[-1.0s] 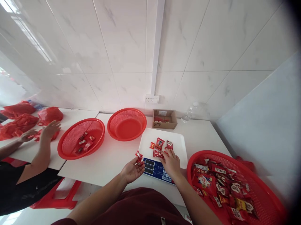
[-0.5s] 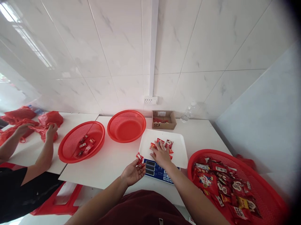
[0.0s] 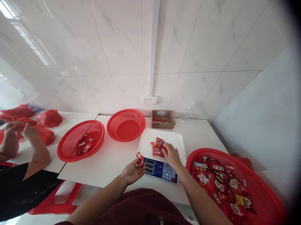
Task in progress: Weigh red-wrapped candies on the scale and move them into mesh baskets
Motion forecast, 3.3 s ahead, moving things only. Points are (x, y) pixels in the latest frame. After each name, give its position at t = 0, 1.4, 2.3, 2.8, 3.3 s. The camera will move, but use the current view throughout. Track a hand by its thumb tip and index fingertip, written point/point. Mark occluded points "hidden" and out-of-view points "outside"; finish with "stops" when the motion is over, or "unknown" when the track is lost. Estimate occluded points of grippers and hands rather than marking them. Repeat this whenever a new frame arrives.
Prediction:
small red-and-white wrapped candy: (140, 156) (156, 198) (137, 196) (130, 194) (136, 191)
left hand: (139, 158)/(143, 163) (159, 200)/(155, 205) (141, 191)/(136, 198) (133, 190)/(130, 198) (135, 189)/(133, 193)
right hand: (164, 149)/(163, 144) (155, 188)/(156, 201) (139, 183)/(142, 199) (133, 183)/(137, 199) (139, 183)/(141, 192)

